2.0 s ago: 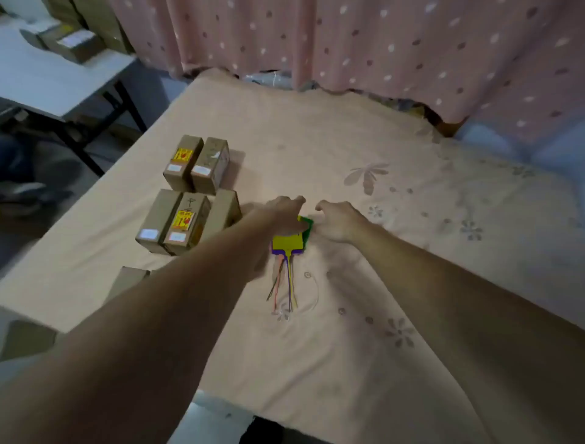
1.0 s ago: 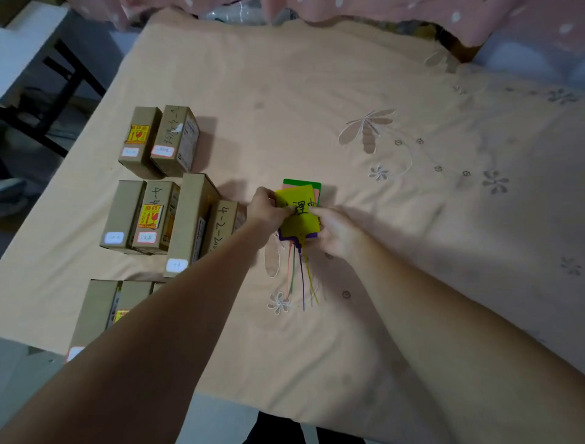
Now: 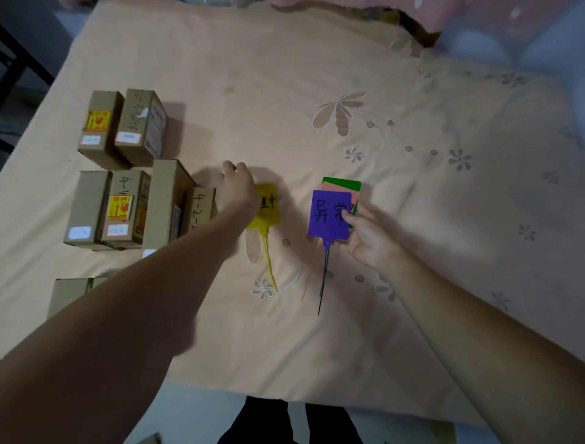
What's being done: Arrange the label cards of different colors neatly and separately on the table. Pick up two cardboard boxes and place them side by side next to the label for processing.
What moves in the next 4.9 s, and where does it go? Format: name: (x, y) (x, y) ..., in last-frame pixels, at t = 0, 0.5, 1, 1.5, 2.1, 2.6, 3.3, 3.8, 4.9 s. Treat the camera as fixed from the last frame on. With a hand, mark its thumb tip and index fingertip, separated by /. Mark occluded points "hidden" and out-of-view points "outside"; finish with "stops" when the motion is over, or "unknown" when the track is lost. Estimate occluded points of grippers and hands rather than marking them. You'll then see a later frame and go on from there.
purple label tag: (330, 215) (353, 195) (366, 219) (361, 222) stops
pink label tag: (345, 193) (404, 200) (485, 246) (494, 214) (434, 230) (440, 233) stops
green label tag: (345, 185) (435, 184) (523, 235) (571, 218) outside (556, 254) (552, 255) (552, 255) hidden
left hand: (241, 192)/(240, 177) (341, 195)/(332, 188) (361, 213)/(346, 197) (506, 226)/(501, 225) (450, 238)/(427, 231) (465, 269)/(453, 268) (545, 228)/(521, 226) (496, 257)/(462, 241) outside
right hand: (341, 215)/(337, 204) (408, 209)/(412, 202) (495, 253)/(498, 250) (548, 231)/(546, 222) outside (556, 262)/(571, 264) outside outside (105, 163)/(119, 168)

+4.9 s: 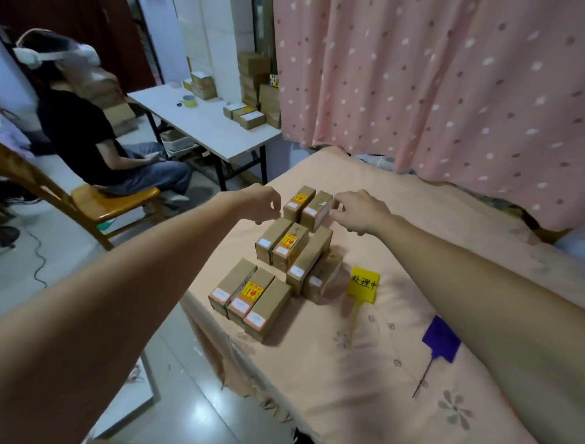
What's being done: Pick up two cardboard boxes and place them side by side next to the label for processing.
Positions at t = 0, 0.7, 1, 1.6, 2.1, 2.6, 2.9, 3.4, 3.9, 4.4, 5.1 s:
cardboard box with fragile sticker: (299, 202) (299, 202) (298, 200) (314, 158) (374, 159) (445, 179) (462, 149) (451, 164) (448, 200) outside outside
cardboard box with handwriting and torn label: (317, 210) (317, 210) (317, 207) (328, 160) (400, 163) (489, 188) (540, 166) (542, 187) (531, 227) outside outside
left hand: (279, 213)/(277, 216) (284, 187)/(282, 192) (295, 196)/(290, 200) (316, 158)/(311, 156) (379, 162)/(370, 166) (457, 181)/(429, 171) (476, 152)/(432, 134) (463, 176)/(418, 151) (456, 200)/(417, 188) outside outside
right hand: (336, 211)/(336, 216) (323, 194)/(325, 198) (315, 201)/(320, 207) (329, 155)/(330, 158) (402, 162)/(401, 162) (496, 182)/(491, 176) (548, 165)/(558, 155) (537, 194)/(558, 169) (546, 237)/(545, 215) outside outside

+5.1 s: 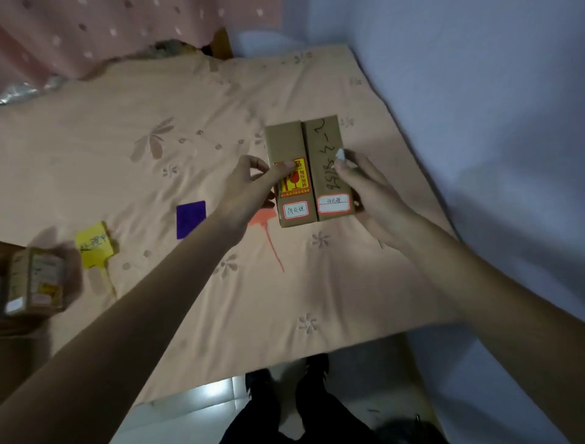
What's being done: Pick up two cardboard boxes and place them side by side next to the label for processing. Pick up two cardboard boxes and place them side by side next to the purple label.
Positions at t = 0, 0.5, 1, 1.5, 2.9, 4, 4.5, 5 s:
cardboard box with fragile sticker: (291, 174) (295, 234) (302, 233) stops
cardboard box with handwriting and torn label: (328, 168) (323, 226) (316, 236) stops
long plain cardboard box: outside outside outside outside outside outside (31, 184) (202, 267)
cardboard box marked 4-2: (35, 281) (35, 281) (35, 281) (35, 281) outside outside (130, 186) (237, 263)
left hand: (294, 163)/(272, 173) (302, 225)/(288, 236) (198, 214)/(199, 224) outside outside outside (28, 207)/(57, 189) (204, 265)/(203, 267)
right hand: (336, 163)/(331, 153) (324, 220)/(321, 223) (248, 184)/(248, 171) (33, 281)/(41, 265) outside outside (72, 205)/(102, 161) (216, 269)/(226, 256)

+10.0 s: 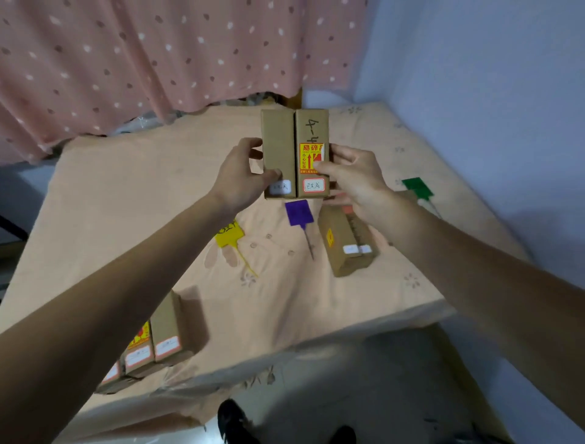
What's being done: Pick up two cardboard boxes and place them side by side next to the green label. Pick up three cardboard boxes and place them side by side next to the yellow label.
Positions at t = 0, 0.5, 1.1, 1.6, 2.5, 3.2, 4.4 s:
small plain cardboard box: (279, 154) (473, 148) (466, 196) (460, 207) hidden hidden hidden
cardboard box marked 4-4 with fragile sticker: (313, 154) (516, 152) (495, 192) (482, 203) hidden hidden hidden
plain cardboard box with white label: (112, 377) (112, 377) (112, 377) (112, 377) (112, 377) (112, 377) (28, 223)
flat-topped cardboard box with fragile sticker: (139, 346) (139, 346) (139, 346) (139, 346) (139, 346) (139, 346) (70, 216)
plain cardboard box with white label: (168, 328) (168, 328) (168, 328) (168, 328) (168, 328) (168, 328) (120, 211)
left hand: (281, 170)/(264, 144) (485, 165)/(456, 137) (487, 192)/(460, 189) (466, 203)/(450, 203) (267, 213)/(252, 214) (104, 304)/(79, 311) (74, 205)/(45, 196)
right hand: (314, 163)/(319, 147) (516, 163)/(516, 148) (491, 196)/(491, 195) (483, 194)/(480, 198) (284, 185)/(274, 172) (126, 294)/(130, 273) (81, 209)/(95, 179)

